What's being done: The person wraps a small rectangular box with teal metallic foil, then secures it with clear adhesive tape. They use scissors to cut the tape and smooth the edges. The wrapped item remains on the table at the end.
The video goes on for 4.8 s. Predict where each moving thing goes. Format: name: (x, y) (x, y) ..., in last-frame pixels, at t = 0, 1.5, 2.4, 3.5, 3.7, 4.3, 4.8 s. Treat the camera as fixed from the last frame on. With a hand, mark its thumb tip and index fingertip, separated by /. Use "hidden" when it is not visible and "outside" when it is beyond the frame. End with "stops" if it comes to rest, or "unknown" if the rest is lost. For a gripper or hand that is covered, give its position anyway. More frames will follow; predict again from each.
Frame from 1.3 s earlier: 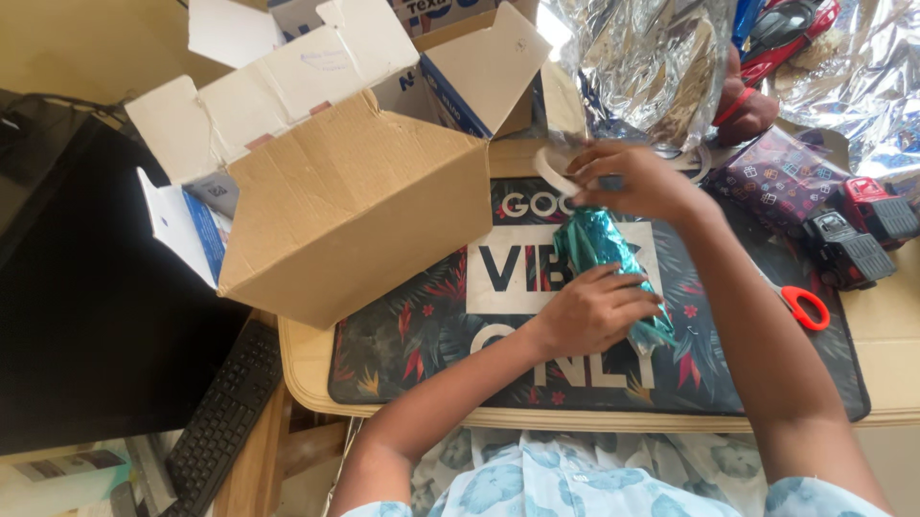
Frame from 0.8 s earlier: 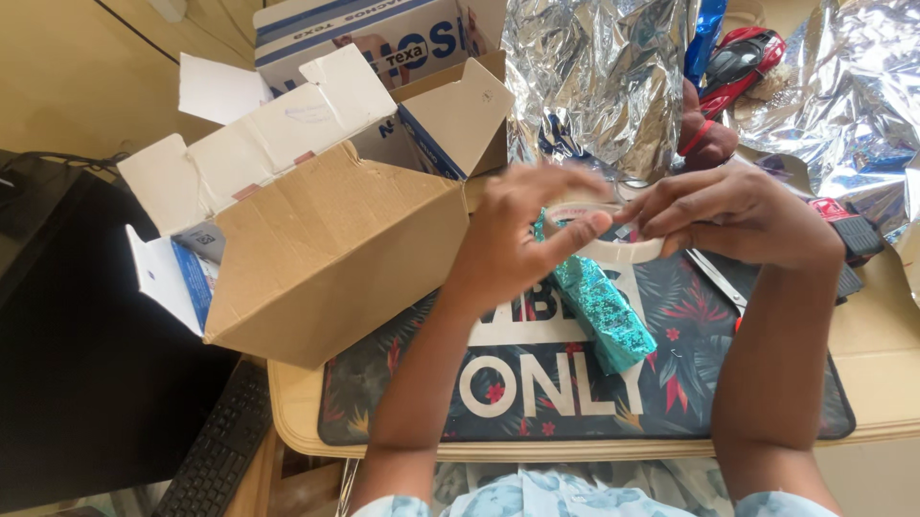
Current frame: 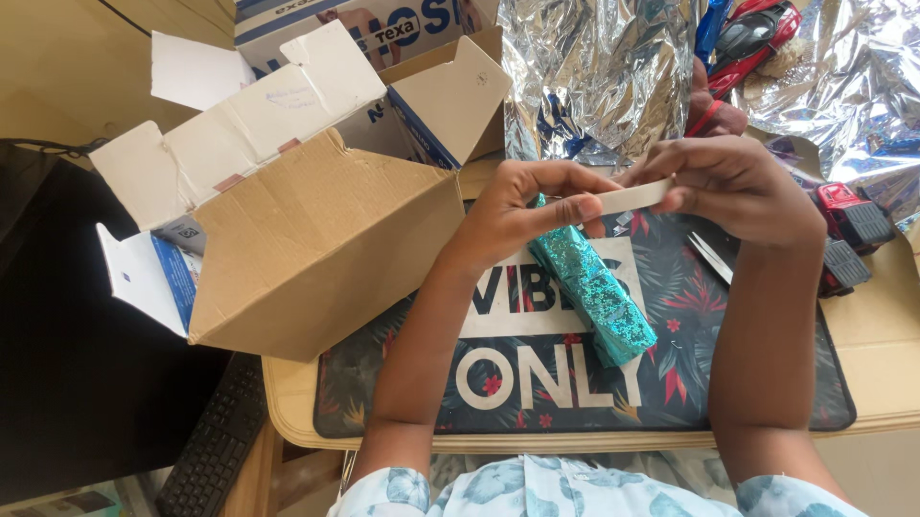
tape roll with white printed core: (615, 198) (606, 208) (600, 214) (625, 153) (645, 139) (641, 154) (640, 154)
left hand: (591, 208)/(612, 195) (631, 239)/(629, 222) (630, 254)/(623, 227) (595, 171)/(590, 154) (597, 179)/(588, 160) (596, 186)/(583, 178) (609, 203)/(595, 174)
right hand: (667, 201)/(649, 191) (657, 214)/(625, 203) (651, 237)/(650, 229) (636, 198)/(631, 165) (632, 201)/(628, 162) (620, 220)/(614, 177) (638, 220)/(636, 172)

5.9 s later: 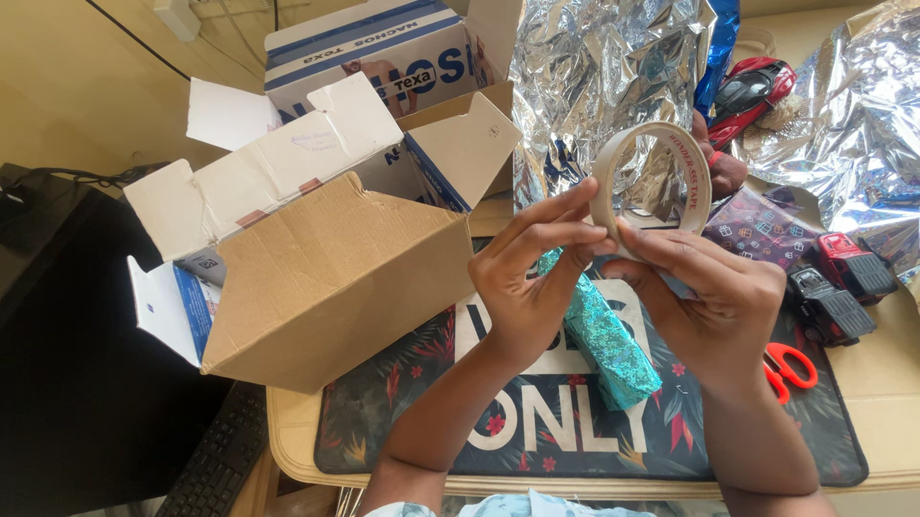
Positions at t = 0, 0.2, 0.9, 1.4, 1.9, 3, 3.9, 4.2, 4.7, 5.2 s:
tape roll with white printed core: (651, 185) (650, 191) (647, 190) (630, 205) (615, 222) (628, 239) (620, 257) (599, 261) (594, 280) (598, 245)
left hand: (597, 239)/(595, 226) (589, 236)/(591, 232) (593, 232)/(587, 218) (588, 230)/(573, 214) (534, 201)/(546, 199) (602, 241)/(596, 181) (594, 238)/(584, 145) (572, 202)/(575, 149) (623, 254)/(596, 143) (608, 245)/(578, 134)
right hand: (621, 262)/(628, 220) (617, 262)/(621, 227) (615, 255)/(619, 220) (611, 270)/(612, 234) (650, 249)/(638, 222) (674, 181)/(648, 188) (646, 194)/(622, 208) (617, 207)/(611, 178) (616, 227)/(613, 216) (627, 195)/(633, 191)

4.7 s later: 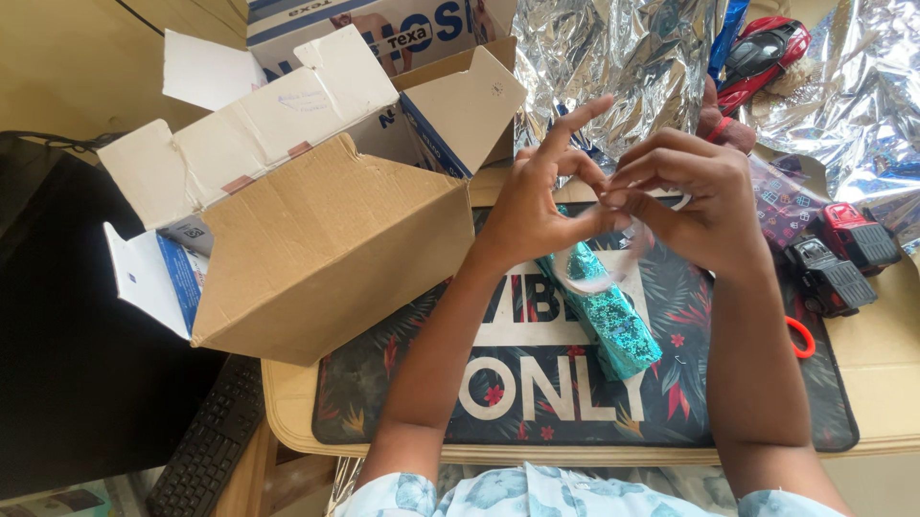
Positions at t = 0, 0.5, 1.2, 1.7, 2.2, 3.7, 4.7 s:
tape roll with white printed core: (597, 251) (601, 215) (603, 230) (592, 245) (495, 347) (553, 336) (557, 319)
left hand: (628, 223)/(603, 103) (612, 214)/(583, 96) (648, 215)/(639, 198) (637, 238)/(644, 186) (533, 363)/(565, 348) (544, 242)/(564, 292) (543, 204)/(594, 256)
right hand: (620, 196)/(617, 184) (632, 162)/(639, 158) (646, 167)/(639, 161) (646, 165)/(637, 154) (732, 268)/(741, 241) (706, 338)/(724, 329) (585, 352)/(576, 336)

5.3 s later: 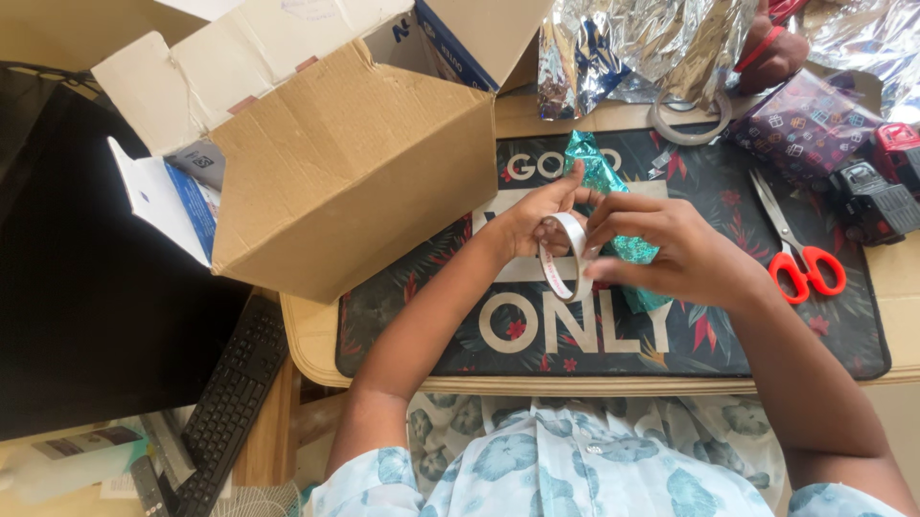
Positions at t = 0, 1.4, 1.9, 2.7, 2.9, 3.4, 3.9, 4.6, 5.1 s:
tape roll with white printed core: (565, 256) (558, 243) (558, 235) (557, 252) (549, 265) (545, 274) stops
red-handled scissors: (789, 241) (789, 241) (789, 241) (752, 279) (663, 276) (630, 264) (633, 261) (615, 255) (613, 255)
left hand: (575, 158)/(603, 208) (585, 243)/(564, 231) (571, 252)/(572, 203) (561, 252)/(570, 190) (548, 257)/(563, 190) (540, 261)/(566, 201) (537, 261)/(562, 198) (544, 257)/(569, 201) (543, 255)/(568, 199)
right hand: (592, 265)/(592, 251) (579, 217)/(577, 207) (801, 226)/(816, 222) (755, 290)/(804, 250) (697, 304)/(719, 256) (679, 295)/(684, 231) (690, 293)/(686, 231) (676, 271)/(683, 224) (671, 275)/(676, 226)

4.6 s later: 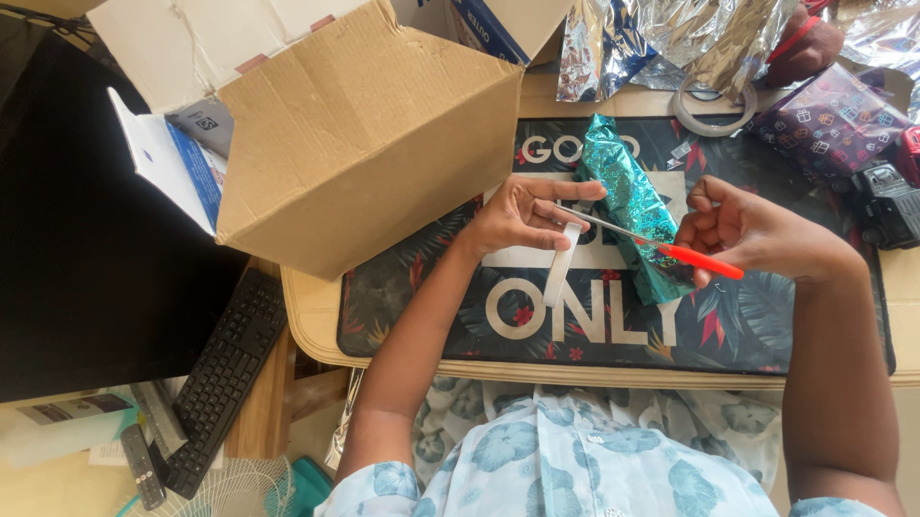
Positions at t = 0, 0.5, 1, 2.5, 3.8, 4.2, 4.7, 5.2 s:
teal foil-wrapped box: (634, 208) (634, 208) (634, 208) (627, 181) (621, 188) (642, 188) (617, 178) (599, 189)
tape roll with white printed core: (561, 264) (560, 261) (558, 266) (524, 211) stops
red-handled scissors: (655, 244) (653, 244) (656, 248) (798, 226) stops
left hand: (562, 246)/(589, 191) (561, 244)/(589, 189) (560, 248)/(587, 182) (580, 132)/(532, 87) (643, 189)/(586, 80) (661, 187)/(598, 92) (588, 156)/(551, 98) (582, 214)/(554, 127)
right hand: (695, 267)/(704, 220) (689, 271)/(696, 222) (685, 262)/(701, 224) (615, 190)/(674, 98) (674, 188)/(676, 167) (652, 250)/(683, 111) (612, 222)/(676, 171) (612, 250)/(646, 203)

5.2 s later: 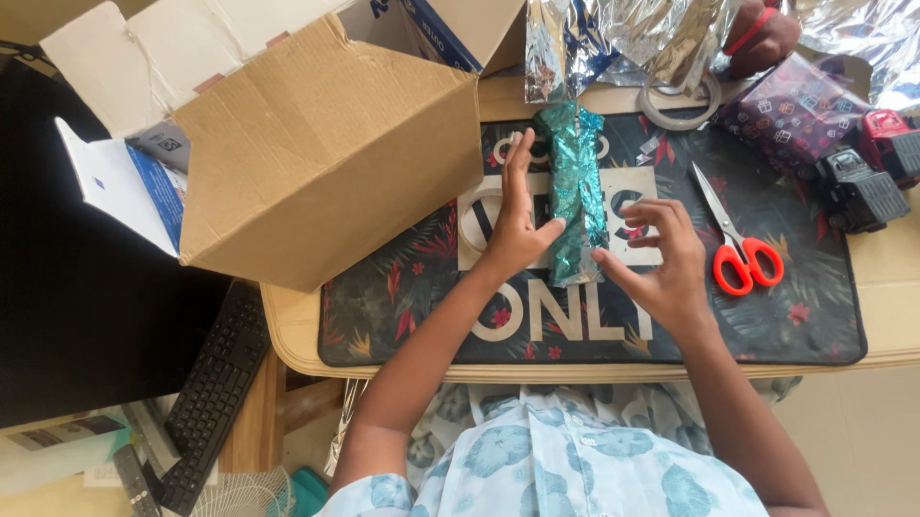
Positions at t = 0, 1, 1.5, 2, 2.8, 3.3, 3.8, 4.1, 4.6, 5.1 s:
teal foil-wrapped box: (575, 194) (587, 191) stops
left hand: (561, 219)/(527, 134) (602, 235)/(575, 143) (599, 234)/(582, 157) (570, 252)/(577, 146) (611, 227)/(586, 153) (622, 234)/(568, 144) (615, 239)/(590, 175) (608, 240)/(594, 213) (590, 268)/(581, 231) (585, 258)/(568, 240)
right hand: (590, 256)/(621, 207) (607, 243)/(606, 232) (599, 260)/(610, 244) (634, 185)/(638, 168) (631, 204)/(649, 180) (624, 222)/(629, 194) (604, 218)/(643, 189) (602, 220)/(639, 192) (599, 216)/(646, 178) (628, 205)/(659, 181)

